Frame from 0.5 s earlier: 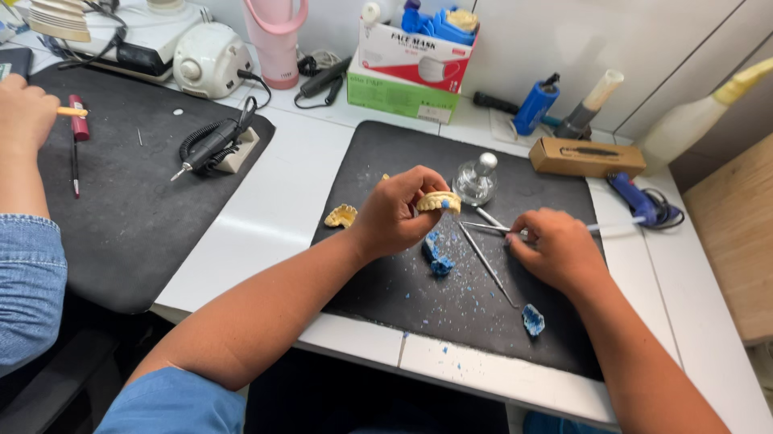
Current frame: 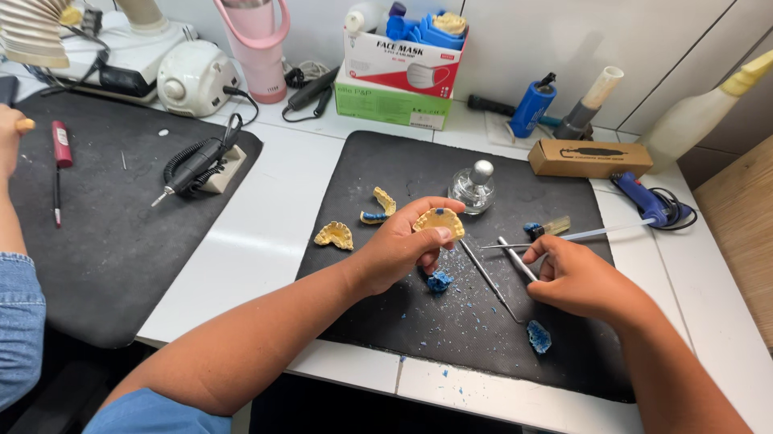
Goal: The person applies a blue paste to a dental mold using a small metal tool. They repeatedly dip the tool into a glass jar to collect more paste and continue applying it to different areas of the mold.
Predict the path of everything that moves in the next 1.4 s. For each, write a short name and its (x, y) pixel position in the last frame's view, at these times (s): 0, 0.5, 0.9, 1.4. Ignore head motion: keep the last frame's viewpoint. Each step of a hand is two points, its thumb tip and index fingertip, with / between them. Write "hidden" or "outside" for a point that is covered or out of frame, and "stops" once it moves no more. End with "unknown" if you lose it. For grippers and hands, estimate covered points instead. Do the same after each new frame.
yellow dental mold with blue spot: (438, 223) (426, 195) (473, 268) (477, 280)
thick-handled metal carving tool: (518, 262) (589, 286) (568, 298) (533, 290)
left hand: (444, 236)/(459, 211) (434, 205)/(445, 183) (482, 286)/(489, 266) (480, 304)/(477, 282)
right hand: (532, 286)/(530, 265) (585, 286)/(580, 294) (524, 273)/(538, 256) (503, 286)/(515, 266)

